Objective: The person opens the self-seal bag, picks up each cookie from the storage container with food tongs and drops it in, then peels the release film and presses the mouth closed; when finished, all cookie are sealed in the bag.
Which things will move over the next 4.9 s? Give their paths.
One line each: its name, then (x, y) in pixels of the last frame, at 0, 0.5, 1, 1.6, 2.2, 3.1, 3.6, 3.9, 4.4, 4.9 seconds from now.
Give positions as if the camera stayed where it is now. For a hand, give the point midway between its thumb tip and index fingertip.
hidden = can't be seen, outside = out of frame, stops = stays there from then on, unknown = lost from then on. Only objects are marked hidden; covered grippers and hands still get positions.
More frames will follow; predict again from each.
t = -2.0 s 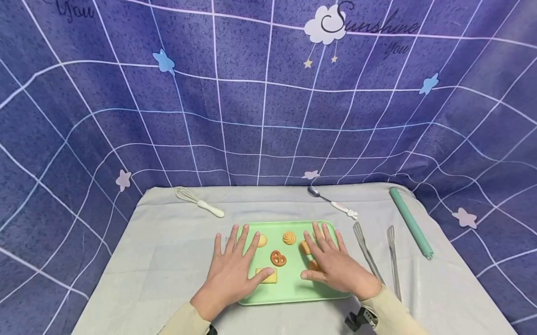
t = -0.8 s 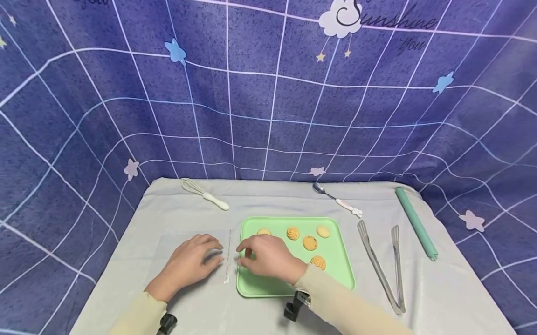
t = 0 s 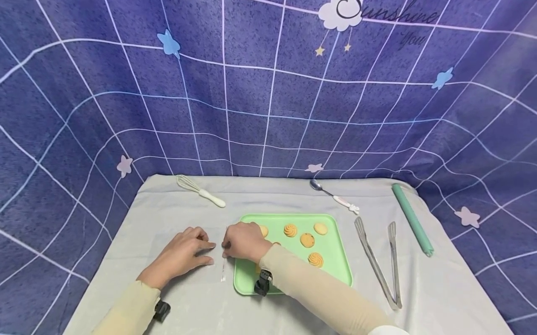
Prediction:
clear self-seal plastic bag: (188, 255) (188, 255) (190, 252) (190, 252) (194, 252) (196, 250) stops
metal food tongs: (383, 265) (383, 265) (383, 265) (383, 265) (383, 265) (382, 260) (379, 255) (383, 253) (358, 269) (356, 266)
left hand: (209, 254) (208, 252) (205, 249) (201, 245) (203, 248) (204, 246) stops
right hand: (217, 252) (217, 251) (218, 252) (218, 250) (289, 229) (377, 254) (374, 254) (373, 250) (353, 269) (351, 268)

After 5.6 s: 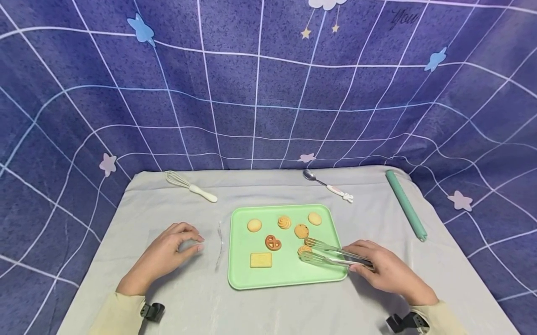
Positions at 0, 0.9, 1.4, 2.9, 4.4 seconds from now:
metal food tongs: (344, 258) (341, 258) (336, 256) (243, 243) (229, 245)
swirl butter cookie: (305, 252) (302, 252) (297, 251) (208, 250) (189, 261)
right hand: (340, 258) (336, 259) (332, 257) (242, 242) (230, 243)

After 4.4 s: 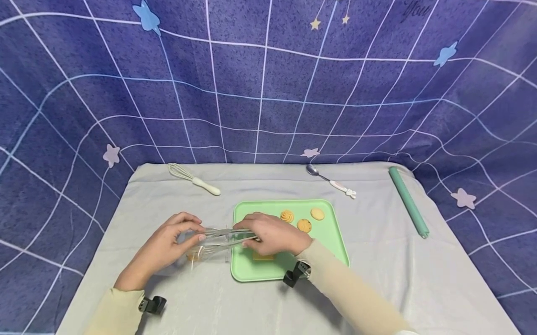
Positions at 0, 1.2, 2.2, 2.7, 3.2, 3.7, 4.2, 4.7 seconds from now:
metal food tongs: (232, 238) (352, 226) (357, 232) (356, 229) (357, 232) (352, 228) stops
right hand: (233, 237) (349, 226) (354, 232) (353, 229) (354, 231) (350, 228) stops

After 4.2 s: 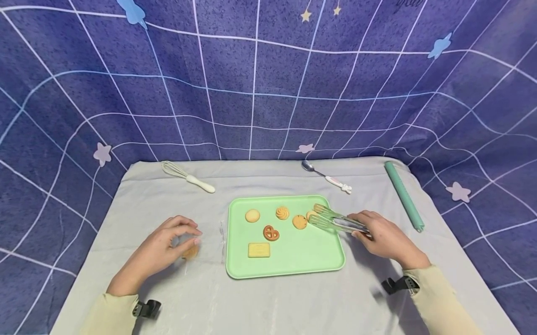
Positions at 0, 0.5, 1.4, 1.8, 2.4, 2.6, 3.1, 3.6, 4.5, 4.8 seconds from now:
metal food tongs: (347, 224) (347, 224) (304, 225) (266, 236) (236, 240) (225, 240) (212, 242) (213, 242) (333, 222) (337, 226)
plain round pale cookie: (312, 216) (313, 217) (267, 224) (226, 241) (196, 246) (185, 252) hidden hidden (184, 253) (184, 253)
right hand: (344, 225) (345, 225) (301, 226) (263, 235) (233, 238) (224, 239) (208, 240) (213, 238) (326, 222) (333, 226)

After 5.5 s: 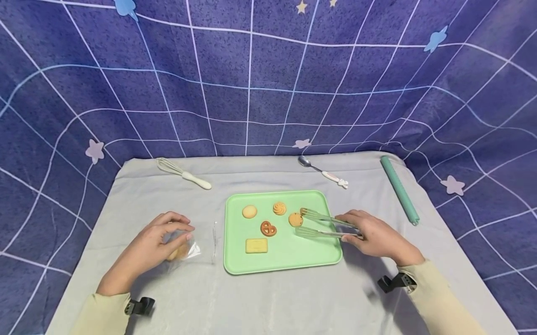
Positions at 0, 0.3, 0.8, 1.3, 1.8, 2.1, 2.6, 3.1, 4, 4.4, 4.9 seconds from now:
metal food tongs: (337, 229) (337, 230) (337, 226) (333, 222) (332, 224) (332, 223) (328, 225) (311, 222) (246, 238) (229, 241) (221, 237)
chocolate chip cookie: (295, 220) (294, 221) (294, 221) (294, 221) (293, 221) (294, 221) (289, 223) (271, 222) (208, 247) (192, 249) (190, 251)
right hand: (333, 227) (333, 228) (331, 224) (328, 222) (327, 224) (327, 224) (323, 225) (305, 223) (245, 236) (228, 238) (223, 235)

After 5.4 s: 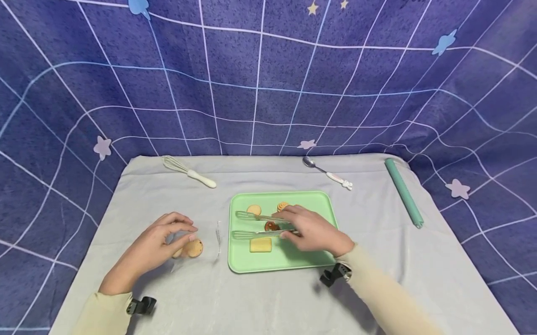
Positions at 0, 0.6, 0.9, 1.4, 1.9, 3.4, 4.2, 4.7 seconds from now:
metal food tongs: (275, 227) (321, 212) (323, 211) (327, 210) (319, 212) (316, 213) stops
right hand: (270, 226) (317, 212) (320, 211) (323, 210) (316, 211) (313, 214) stops

